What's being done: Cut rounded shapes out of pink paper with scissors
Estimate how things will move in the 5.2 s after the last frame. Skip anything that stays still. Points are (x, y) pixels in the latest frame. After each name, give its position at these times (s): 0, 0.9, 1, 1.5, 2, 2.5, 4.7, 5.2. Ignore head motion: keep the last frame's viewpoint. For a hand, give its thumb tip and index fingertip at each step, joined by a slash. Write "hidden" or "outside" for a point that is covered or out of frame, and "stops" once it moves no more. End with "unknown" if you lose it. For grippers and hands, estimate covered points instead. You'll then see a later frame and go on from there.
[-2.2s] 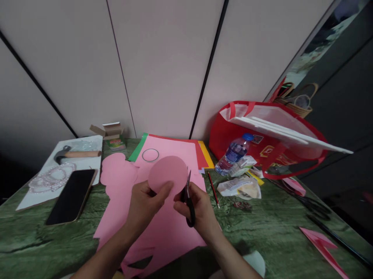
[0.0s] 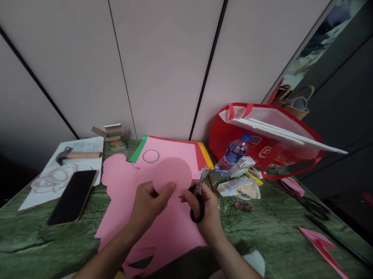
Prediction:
small black-handled scissors: (198, 194) (173, 209) (171, 208) (141, 248) stops
pink paper circle: (173, 177) (120, 171) stops
plastic water bottle with blue label: (233, 154) (233, 154) (233, 154) (233, 154) (223, 161) hidden hidden hidden
blue bottle cap: (246, 139) (246, 139) (246, 139) (246, 139) (226, 147) hidden hidden hidden
left hand: (173, 184)/(162, 206) (128, 164)/(131, 164) (128, 164)/(131, 164) (147, 165)/(148, 166) (164, 178)/(172, 170) (130, 229)/(164, 195) unknown
right hand: (185, 190)/(189, 194) (184, 203)/(178, 201) (182, 203)/(177, 202) (226, 156)/(255, 151) (213, 160)/(233, 152) outside/(141, 218) unknown

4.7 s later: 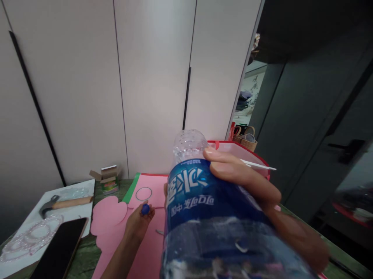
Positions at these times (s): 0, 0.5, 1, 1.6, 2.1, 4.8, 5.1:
plastic water bottle with blue label: hidden hidden (173, 207) (165, 212) (165, 215) (212, 183) (212, 183)
blue bottle cap: hidden hidden (147, 195) (151, 198) (152, 201) (219, 169) (219, 169)
clear and white snack packet: (224, 209) (224, 209) (224, 209) (224, 209) (224, 209) (232, 216) (230, 222)

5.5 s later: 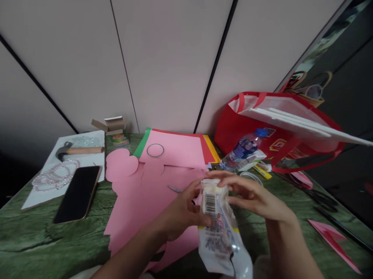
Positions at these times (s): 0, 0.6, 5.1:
left hand: (218, 228)/(214, 183) (214, 222)/(217, 194) unknown
right hand: (227, 202)/(218, 192) (263, 212)/(269, 227) unknown

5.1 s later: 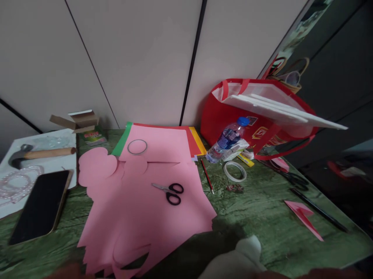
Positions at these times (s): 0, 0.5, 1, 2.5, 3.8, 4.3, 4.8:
small black-handled scissors: (170, 191) (170, 191) (170, 191) (186, 171) hidden (187, 186) (186, 185)
clear and white snack packet: hidden (239, 190) (241, 169) (240, 173) stops
pink paper sheet with round cutout: (160, 203) (160, 203) (160, 203) (160, 203) (142, 177) (143, 176) (133, 162)

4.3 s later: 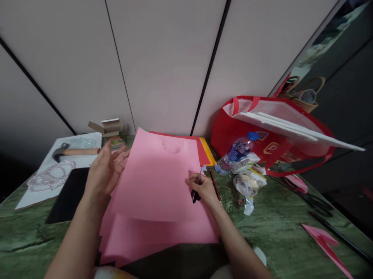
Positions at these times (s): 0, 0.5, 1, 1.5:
small black-handled scissors: (196, 191) (196, 190) (189, 198) (190, 199)
pink paper sheet with round cutout: (159, 177) (153, 164) (145, 162) (146, 162)
left hand: (112, 145)/(118, 140) (138, 163)/(139, 160) (133, 160)/(132, 155) (134, 160)/(134, 154)
right hand: (186, 181)/(189, 181) (187, 178)/(190, 181) (194, 186)/(189, 185) (260, 186)/(252, 177)

